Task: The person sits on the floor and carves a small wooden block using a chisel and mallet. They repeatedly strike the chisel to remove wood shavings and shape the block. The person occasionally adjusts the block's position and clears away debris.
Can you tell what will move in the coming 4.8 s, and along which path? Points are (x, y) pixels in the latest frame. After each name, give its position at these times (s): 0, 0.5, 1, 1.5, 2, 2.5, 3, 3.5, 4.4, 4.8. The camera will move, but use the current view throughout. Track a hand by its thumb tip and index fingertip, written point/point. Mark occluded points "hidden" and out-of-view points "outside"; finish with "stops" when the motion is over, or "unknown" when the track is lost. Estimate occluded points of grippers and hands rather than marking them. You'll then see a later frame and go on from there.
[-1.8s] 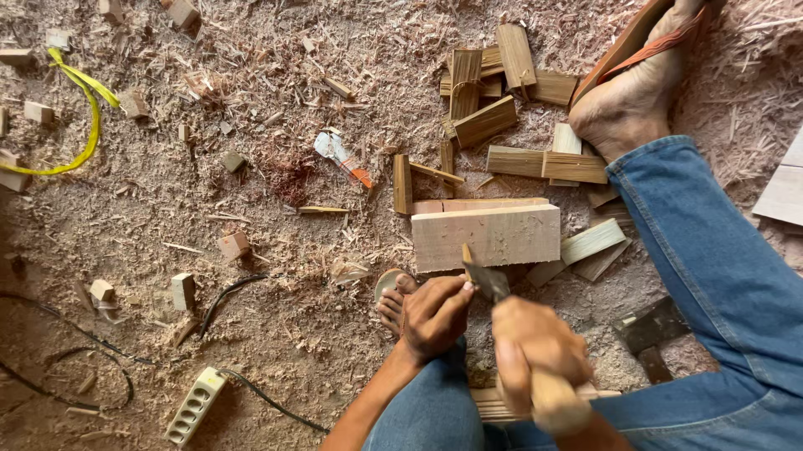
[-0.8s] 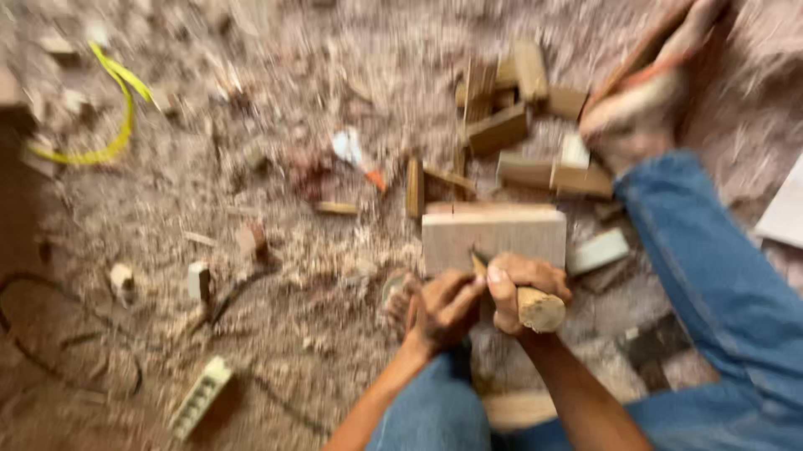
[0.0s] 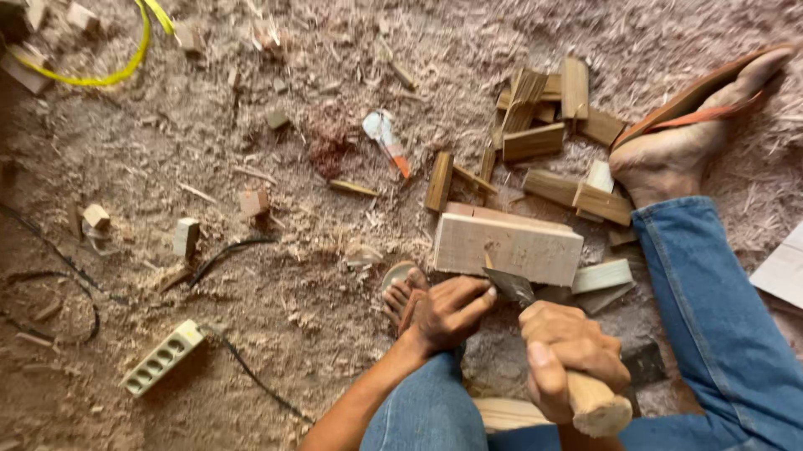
chisel with wooden handle: (557, 345) (553, 360) (558, 364) (532, 304) (541, 299) (537, 302) (538, 302) (538, 291) (557, 255) (587, 327)
thin bamboo peg: (488, 266) (490, 263) (492, 260) (503, 267) (504, 263) (357, 202) stops
thin bamboo peg: (474, 179) (474, 179) (474, 179) (474, 179) (474, 179) (474, 179) (480, 183) (468, 192) (464, 254) (487, 257)
left hand: (488, 302)/(492, 292) (488, 298)/(489, 288) (490, 293)/(487, 284) (485, 292)/(489, 278) (489, 282)/(488, 274) (394, 228)/(403, 219) (468, 176)/(468, 173) (469, 205)/(471, 204) (451, 267)/(455, 242) (475, 274)/(471, 264)
right hand: (530, 322)/(533, 333) (544, 361)/(545, 373) (546, 363)/(550, 369) (521, 295)/(523, 303) (523, 279)/(526, 294) (522, 284)/(528, 301) (521, 281)/(528, 298) (519, 271)/(524, 289) (558, 234)/(548, 250) (579, 311)/(589, 326)

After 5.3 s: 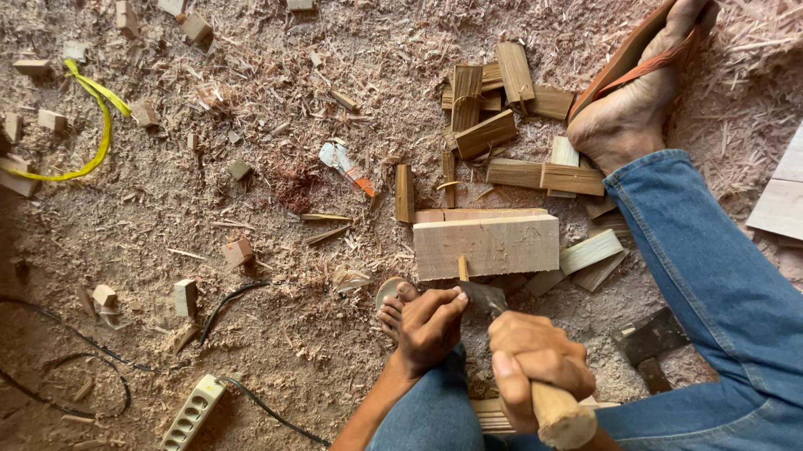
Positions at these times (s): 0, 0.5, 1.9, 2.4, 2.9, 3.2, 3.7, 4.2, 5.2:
chisel with wooden handle: (524, 357) (516, 302) (535, 367) (590, 366) (521, 358) (531, 365) (498, 288) (528, 289) (516, 355)
left hand: (465, 300)/(465, 300) (469, 288)/(466, 282) (473, 299)/(470, 295) (455, 298)/(454, 289) (468, 297)/(463, 287) (467, 295)/(466, 291) stops
right hand: (501, 365)/(511, 384) (503, 297)/(512, 299) (510, 362)/(526, 376) (584, 362)/(595, 367) (500, 346)/(510, 358) (507, 343)/(513, 350) (496, 297)/(505, 302) (502, 272)/(508, 288) (500, 361)/(507, 377)

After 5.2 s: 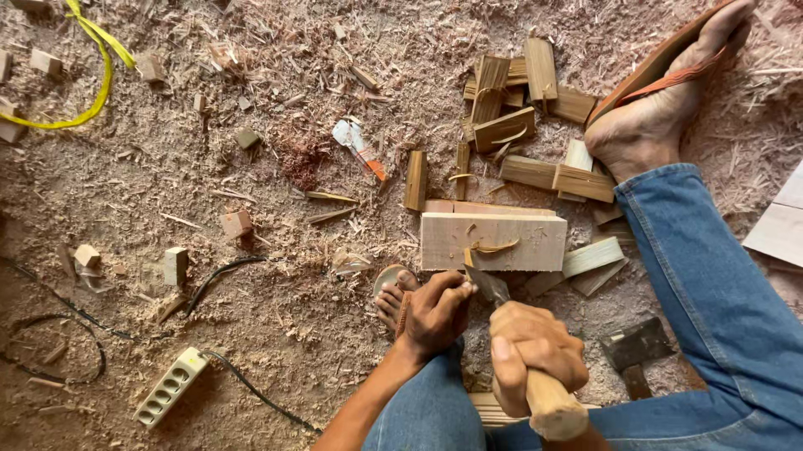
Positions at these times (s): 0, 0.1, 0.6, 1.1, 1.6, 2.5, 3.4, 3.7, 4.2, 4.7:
chisel with wooden handle: (523, 351) (528, 367) (523, 367) (524, 357) (495, 344) (520, 316) (487, 324) (501, 312) (505, 300) (498, 319)
thin bamboo peg: (468, 259) (467, 260) (464, 265) (466, 258) (462, 265) (462, 256) (457, 261) (341, 217) (312, 194) (312, 194)
left hand: (468, 290)/(465, 287) (469, 290)/(465, 287) (469, 285)/(461, 288) (460, 294)/(463, 286) (462, 294)/(455, 291) (469, 283)/(463, 276) (454, 286)/(453, 275) (373, 244)/(383, 236) (475, 383)/(475, 378) (432, 194)/(432, 195)
right hand: (507, 357)/(513, 373) (502, 339)/(508, 358) (494, 332)/(496, 345) (494, 319)/(499, 330) (484, 336)/(489, 350) (495, 291)/(499, 303) (462, 300)/(470, 312) (483, 301)/(488, 313) (485, 287)/(490, 298) (474, 301)/(484, 321)

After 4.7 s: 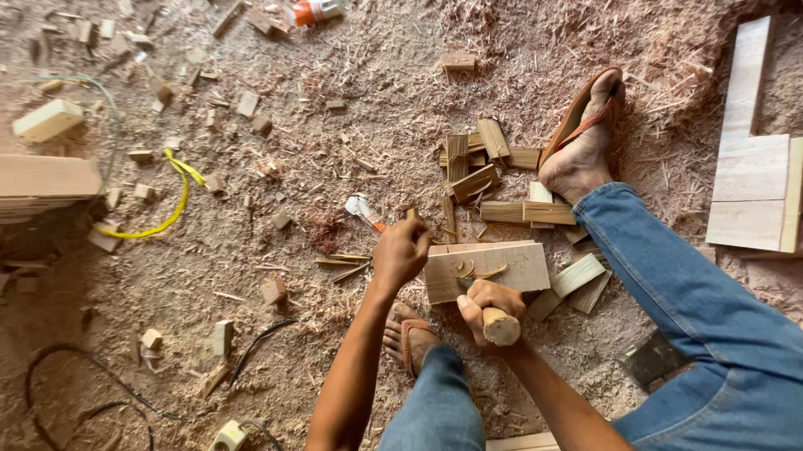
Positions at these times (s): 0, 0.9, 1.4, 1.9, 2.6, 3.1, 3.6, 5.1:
chisel with wooden handle: (484, 308) (481, 249) (490, 244) (476, 249) (511, 245) (495, 255) (519, 256) (481, 291)
narrow bamboo strip: (449, 218) (448, 240) (457, 234) (449, 232) (472, 258) (468, 270) (455, 268) (454, 276)
split bamboo sliver: hidden hidden hidden hidden (426, 249) (428, 219) stops
left hand: (428, 235)/(428, 238) (450, 249)/(453, 239) (450, 246)/(449, 229) (445, 241)/(450, 237) (419, 241)/(416, 221) (458, 262)/(458, 244) (450, 268)/(442, 247) (457, 284)/(454, 280)
right hand: (463, 295)/(474, 311) (453, 237)/(456, 224) (458, 234)/(455, 229) (445, 230)/(447, 228) (481, 226)/(479, 218) (465, 246)/(456, 235) (521, 239)/(529, 256) (479, 288)/(481, 295)

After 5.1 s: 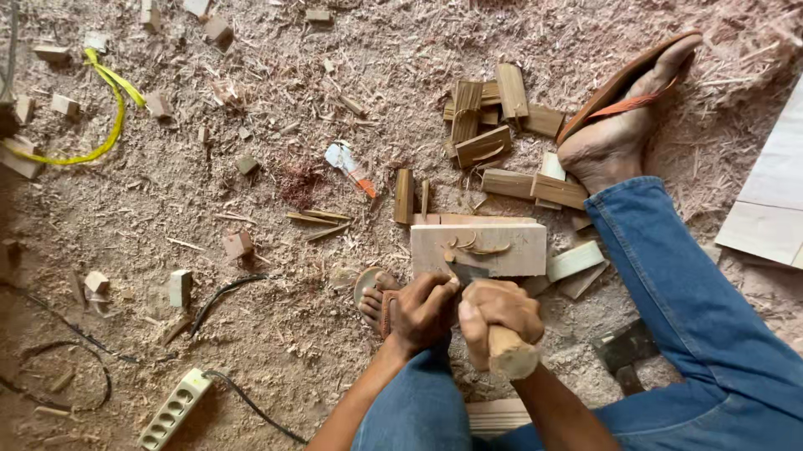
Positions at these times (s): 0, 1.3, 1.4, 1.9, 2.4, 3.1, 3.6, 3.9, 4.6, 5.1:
chisel with wooden handle: (489, 319) (503, 307) (506, 308) (489, 333) (481, 290) (509, 351) (492, 325) (507, 292) (492, 365) (472, 306)
narrow bamboo strip: (450, 268) (452, 254) (449, 267) (447, 270) (444, 273) (447, 267) (446, 277) (446, 279) (445, 277) (444, 286)
right hand: (488, 317)/(488, 322) (493, 296)/(494, 303) (492, 305)/(493, 313) (489, 281)/(496, 288) (474, 283)/(482, 299) (496, 338)/(503, 345) (494, 345)/(500, 356) (495, 288)/(508, 298) (472, 338)/(481, 353) (466, 308)/(475, 321)

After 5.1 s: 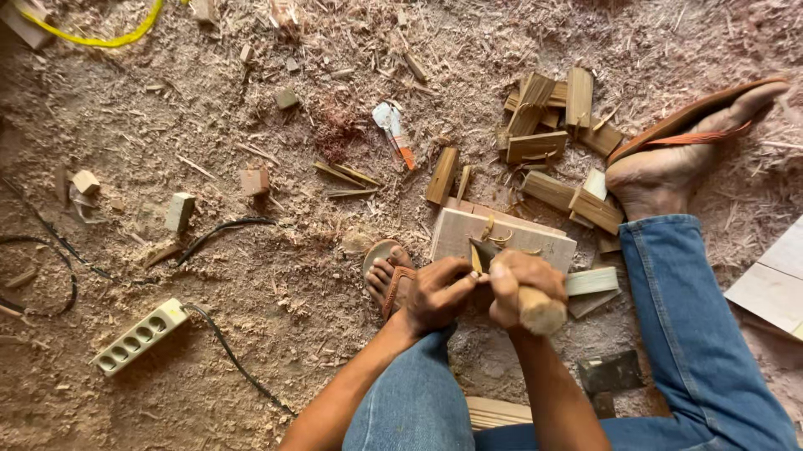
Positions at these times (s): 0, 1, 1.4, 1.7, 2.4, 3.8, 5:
chisel with wooden handle: (512, 283) (521, 283) (526, 290) (521, 335) (533, 344) (516, 293) (515, 299)
narrow bamboo strip: (476, 259) (477, 262) (477, 257) (471, 251) (475, 246) (374, 181) (374, 181)
left hand: (477, 283)/(475, 276) (474, 286)/(477, 276) (477, 279)/(472, 275) (477, 281)/(472, 277) (477, 281)/(473, 273) (433, 248)/(442, 244) (588, 190)/(615, 169)
right hand: (507, 284)/(511, 298) (507, 273)/(502, 281) (517, 280)/(518, 290) (513, 316)/(517, 328) (512, 318)/(514, 326) (507, 272)/(508, 285) (490, 274)/(503, 295)

